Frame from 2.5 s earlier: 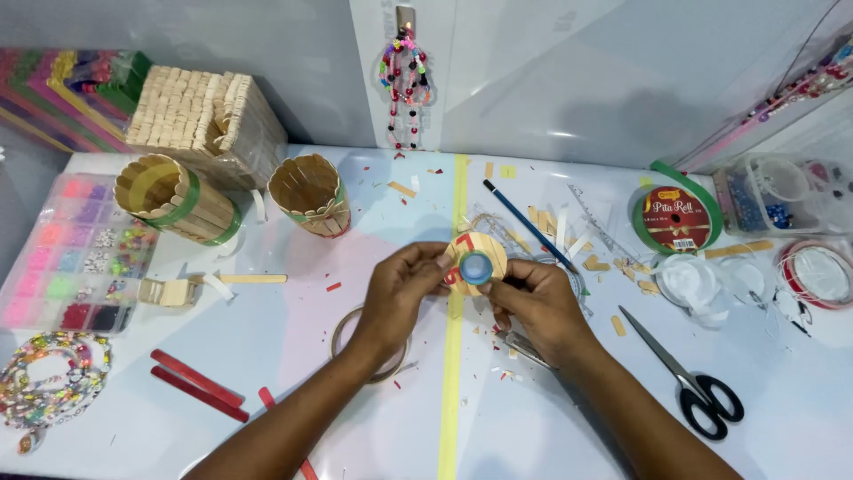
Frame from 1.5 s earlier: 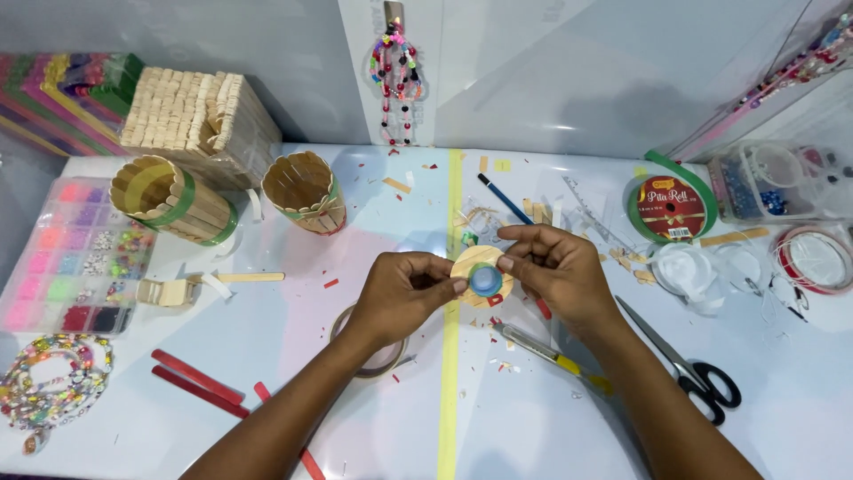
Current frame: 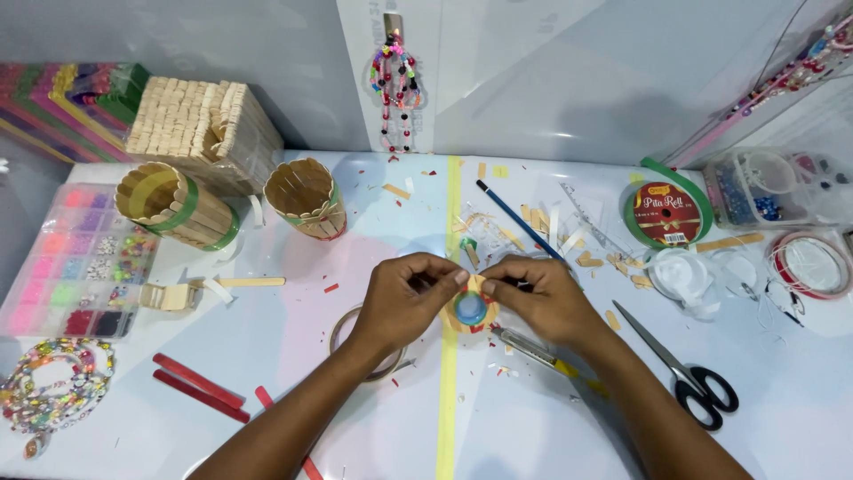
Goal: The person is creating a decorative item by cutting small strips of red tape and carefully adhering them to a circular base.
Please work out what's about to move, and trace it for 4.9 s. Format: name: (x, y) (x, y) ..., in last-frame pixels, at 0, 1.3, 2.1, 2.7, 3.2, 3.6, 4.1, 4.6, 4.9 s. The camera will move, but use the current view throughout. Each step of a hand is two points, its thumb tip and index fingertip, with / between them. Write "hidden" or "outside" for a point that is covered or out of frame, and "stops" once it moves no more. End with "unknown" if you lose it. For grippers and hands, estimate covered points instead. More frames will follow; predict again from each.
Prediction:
round wooden disc with blue cap: (471, 305) (455, 258) (449, 260) (437, 262) (425, 250) stops
short red stick offcut: (539, 309) (539, 309) (542, 297) (584, 254) (489, 285) (498, 273) (499, 284) (500, 295) (505, 289)
left hand: (465, 276)/(463, 273) (434, 260)/(433, 253) (437, 267)/(438, 234) (439, 272)/(445, 238) (475, 295)/(474, 308) (464, 281)/(462, 301) (467, 289)/(464, 303) (337, 281)/(352, 274) (328, 291)/(328, 289)
right hand: (483, 284)/(469, 282) (515, 249)/(503, 244) (551, 304)/(553, 304) (585, 243)/(581, 229) (501, 275)/(498, 273) (521, 260)/(514, 264) (486, 286)/(486, 293) (509, 278)/(509, 286) (516, 275)/(513, 282)

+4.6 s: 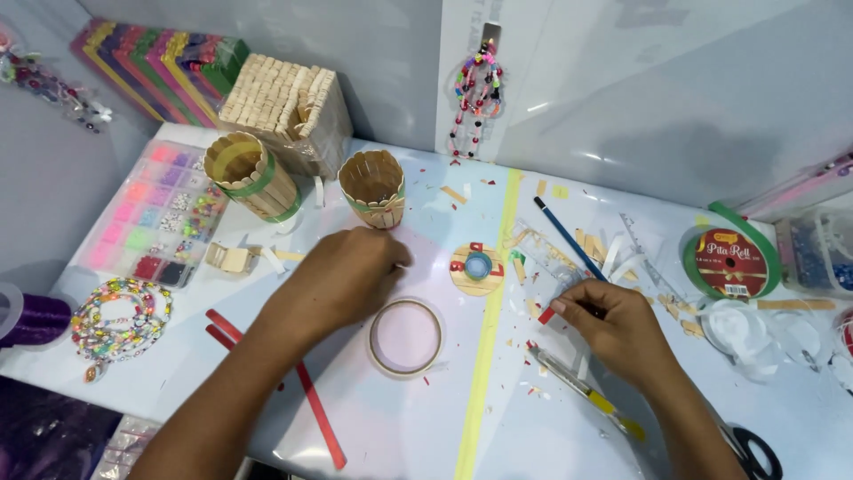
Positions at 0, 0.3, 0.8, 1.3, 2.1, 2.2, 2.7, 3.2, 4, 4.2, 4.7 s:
short red stick offcut: (546, 315) (552, 310) (579, 321) stops
tiny red strip: hidden hidden hidden (522, 271) (551, 286) (560, 289) (564, 288) (561, 293) (569, 307) stops
black-handled scissors: (741, 443) (741, 443) (741, 443) (725, 424) (733, 404) (700, 394) (616, 349) (604, 340) (627, 352) stops
left hand: (389, 272)/(404, 268) (378, 280)/(377, 279) (379, 284)/(374, 282) (523, 277)/(534, 270) (550, 292)/(556, 280) (558, 297)/(567, 281) (553, 290)/(550, 255) (562, 289)/(544, 258) (577, 326)/(558, 216) (575, 325)/(552, 216) (575, 324)/(547, 212)
right hand: (558, 300)/(556, 308) (566, 298)/(560, 304) (596, 306)/(582, 303) (744, 462)/(720, 423) (730, 438)/(713, 391) (689, 425)/(678, 376) (588, 373)/(582, 338) (583, 376)/(577, 339) (620, 398)/(578, 356) stops

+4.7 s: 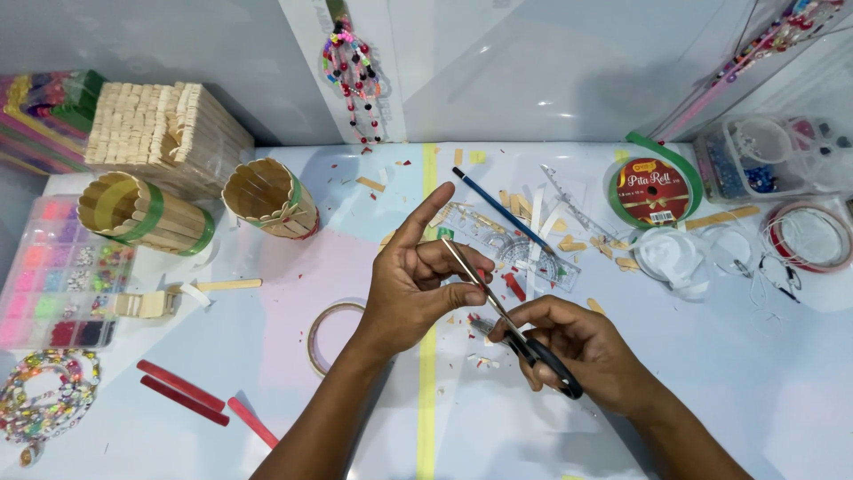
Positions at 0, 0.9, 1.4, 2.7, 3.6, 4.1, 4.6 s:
left hand: (486, 298)/(445, 188) (486, 298)/(447, 188) (487, 298)/(448, 190) (486, 300)/(444, 188) (489, 300)/(443, 188) (484, 289)/(468, 200) (486, 294)/(468, 203)

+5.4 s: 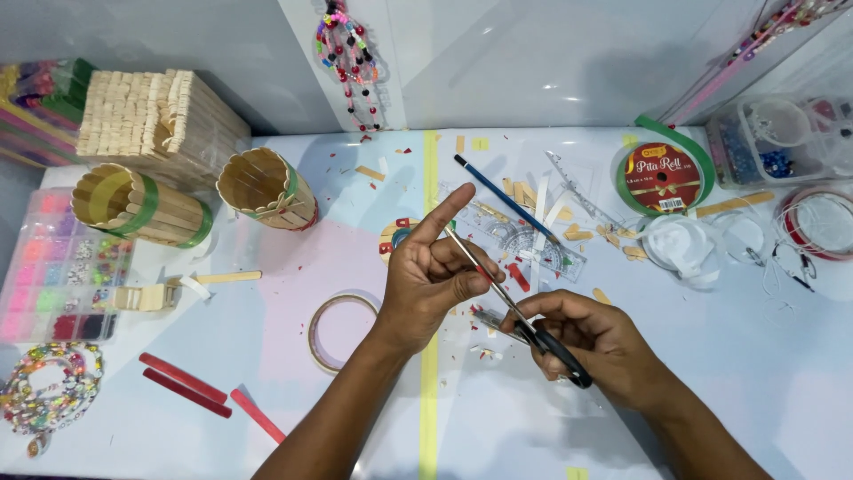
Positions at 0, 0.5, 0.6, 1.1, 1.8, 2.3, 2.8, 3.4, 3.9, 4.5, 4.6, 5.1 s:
black-handled scissors: (521, 319) (533, 312) (533, 308) (520, 300) (523, 299) (525, 297) (523, 297) (521, 296) (518, 294) (539, 290) (542, 284) (539, 278)
left hand: (489, 282)/(467, 188) (476, 262)/(454, 190) (477, 262)/(454, 194) (478, 267)/(453, 197) (488, 270)/(457, 198) (484, 269)/(453, 199) (483, 269)/(458, 202) (484, 266)/(451, 211) (478, 266)/(446, 211) (483, 260)/(450, 212) (476, 264)/(442, 214) (463, 260)/(442, 222)
right hand: (539, 357)/(517, 314) (546, 342)/(525, 307) (544, 348)/(527, 303) (531, 346)/(523, 297) (536, 347)/(527, 295) (539, 338)/(527, 293) (539, 340)/(527, 295) (533, 339)/(524, 293) (533, 336)/(524, 290) (541, 333)/(539, 281) (551, 322)/(549, 275) (556, 316)/(540, 275)

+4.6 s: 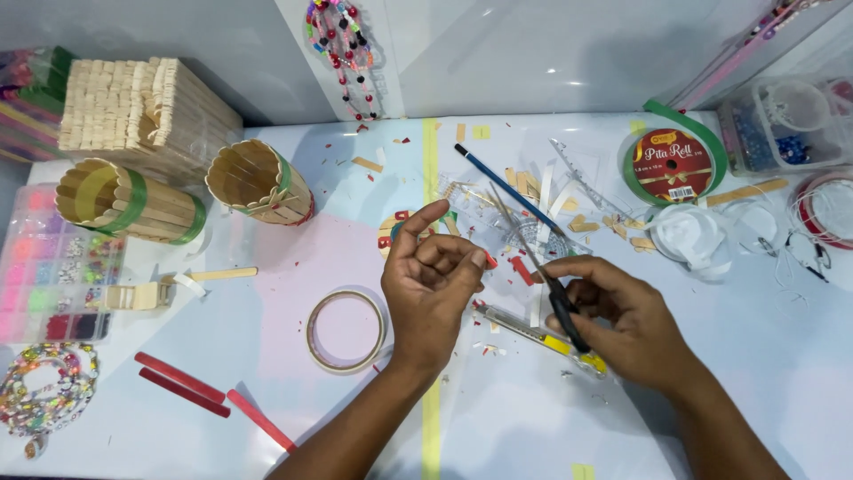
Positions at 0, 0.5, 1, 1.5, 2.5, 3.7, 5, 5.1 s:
tiny red strip: (490, 260) (483, 260) (486, 264) (481, 263) (479, 270) (523, 313) stops
black-handled scissors: (546, 280) (543, 274) (527, 310) (547, 263) (600, 246) stops
yellow utility knife: (537, 336) (537, 336) (537, 336) (537, 336) (513, 329) (530, 292) stops
left hand: (477, 260)/(441, 207) (464, 255)/(441, 216) (474, 256)/(447, 204) (470, 252)/(441, 207) (471, 261)/(447, 195) (516, 302)/(508, 226) (518, 305)/(515, 230) (519, 305)/(515, 232)
right hand: (555, 318)/(553, 269) (560, 311)/(544, 269) (537, 349)/(524, 304) (568, 304)/(553, 261) (500, 338)/(508, 326) (539, 306)/(527, 291) (537, 312)/(524, 283) (538, 313)/(523, 285)

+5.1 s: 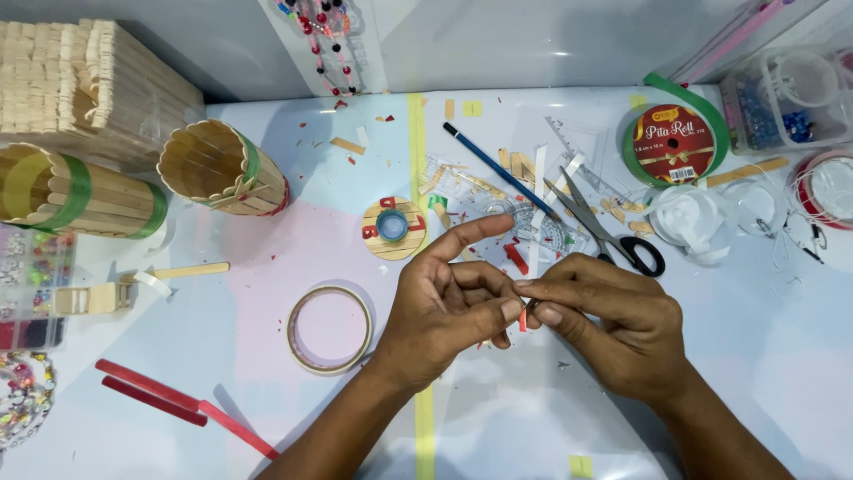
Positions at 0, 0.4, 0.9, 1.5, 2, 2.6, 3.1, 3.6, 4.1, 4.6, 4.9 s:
tiny red strip: (522, 319) (524, 319) (524, 320) (524, 321) (525, 320) (525, 309) stops
left hand: (519, 306)/(512, 222) (520, 307)/(513, 226) (521, 308)/(515, 227) (520, 307)/(517, 228) (521, 308)/(516, 228) (519, 299)/(514, 226) (525, 309)/(517, 237) (523, 310)/(515, 236) (523, 313)/(515, 237) stops

